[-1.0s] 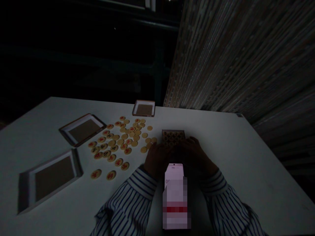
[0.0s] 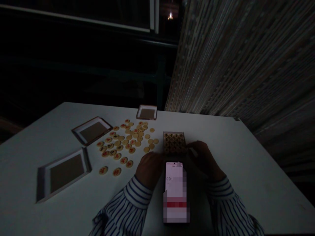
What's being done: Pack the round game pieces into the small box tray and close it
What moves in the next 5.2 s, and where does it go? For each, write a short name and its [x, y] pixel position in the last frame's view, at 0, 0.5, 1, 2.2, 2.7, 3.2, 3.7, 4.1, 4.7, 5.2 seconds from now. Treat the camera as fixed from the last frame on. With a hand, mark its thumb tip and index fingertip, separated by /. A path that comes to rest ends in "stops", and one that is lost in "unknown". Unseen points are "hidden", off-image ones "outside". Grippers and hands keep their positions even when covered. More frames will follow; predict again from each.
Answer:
round wooden game piece with red character: [129, 164] [129, 164] [129, 164] [129, 164] [131, 164] [132, 163] [133, 163] [144, 161] [155, 146] [159, 147]
left hand: [161, 164]/[164, 159] [152, 176]/[156, 169] [151, 180]/[155, 173] [114, 190]/[116, 180] [129, 170]/[132, 161] [129, 167]/[133, 160] [134, 166]/[136, 159] [146, 164]/[147, 155] [160, 147]/[158, 144] [158, 145]/[159, 143]
right hand: [189, 151]/[186, 148] [189, 163]/[185, 162] [177, 173]/[173, 171] [160, 186]/[153, 181] [157, 182]/[152, 179] [158, 180]/[153, 177] [161, 177]/[156, 173] [168, 166]/[162, 164] [177, 157]/[173, 156] [178, 154]/[174, 153]

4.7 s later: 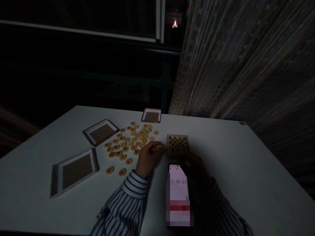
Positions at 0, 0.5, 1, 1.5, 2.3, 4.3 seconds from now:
right hand: [180, 159]/[176, 158] [181, 156]/[177, 155] [171, 147]/[168, 143] [166, 151]/[164, 147] [171, 149]/[171, 148] [170, 153]/[172, 154]

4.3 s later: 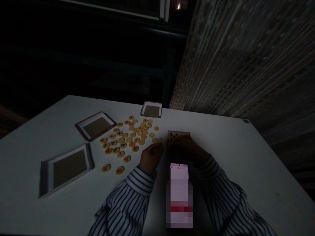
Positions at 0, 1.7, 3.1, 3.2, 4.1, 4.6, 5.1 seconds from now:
left hand: [164, 148]/[163, 145] [168, 155]/[169, 148] [164, 155]/[166, 149] [162, 155]/[163, 149] [136, 152]/[135, 148] [137, 150]/[135, 148] [138, 150]/[135, 144]
right hand: [172, 151]/[173, 152] [191, 155]/[187, 144] [191, 157]/[191, 143] [192, 158]/[192, 143] [168, 161]/[163, 153] [161, 167]/[156, 158] [165, 164]/[160, 157]

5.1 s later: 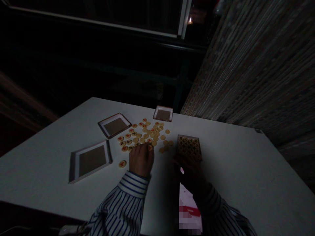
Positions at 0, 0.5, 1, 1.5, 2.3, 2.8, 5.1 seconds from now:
left hand: [152, 150]/[149, 144] [156, 151]/[153, 145] [175, 157]/[176, 151] [182, 149]/[183, 145] [181, 152]/[183, 152] [174, 148]/[175, 144] [174, 148]/[174, 145]
right hand: [176, 165]/[172, 158] [188, 161]/[184, 154] [193, 157]/[190, 153] [193, 158]/[190, 153] [186, 158]/[183, 152] [189, 147]/[187, 144] [182, 149]/[183, 148]

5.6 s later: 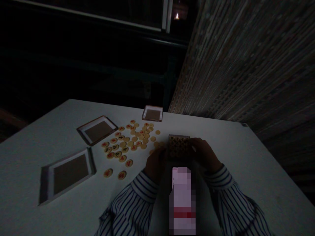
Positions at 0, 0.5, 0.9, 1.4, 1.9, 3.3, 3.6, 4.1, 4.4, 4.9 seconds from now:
left hand: [168, 153]/[168, 149] [169, 155]/[170, 150] [169, 156]/[170, 150] [169, 156]/[171, 151] [169, 156]/[171, 150] [167, 157]/[169, 154] [150, 159]/[153, 154] [130, 154]/[131, 149] [133, 151]/[134, 147] [133, 151]/[135, 146]
right hand: [189, 148]/[185, 142] [194, 159]/[192, 149] [192, 160]/[190, 149] [193, 160]/[190, 149] [193, 160]/[190, 150] [198, 156]/[196, 150] [193, 155]/[191, 150] [168, 153]/[165, 150] [156, 155]/[154, 152] [156, 156]/[153, 152]

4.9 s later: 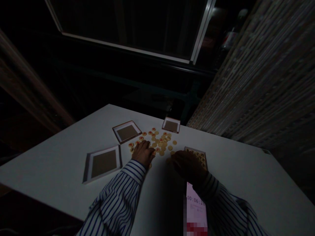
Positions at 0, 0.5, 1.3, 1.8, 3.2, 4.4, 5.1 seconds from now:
round wooden game piece with red character: hidden [155, 151] [167, 151] [177, 150] hidden hidden hidden
left hand: [153, 155]/[155, 151] [156, 152]/[156, 148] [172, 155]/[169, 149] [182, 153]/[176, 148] [191, 154]/[192, 151] [186, 156]/[185, 154] [185, 156]/[185, 154]
right hand: [175, 163]/[172, 159] [179, 162]/[175, 157] [198, 155]/[195, 148] [205, 153]/[202, 146] [193, 158]/[191, 155] [197, 162]/[195, 160] [196, 161]/[195, 160]

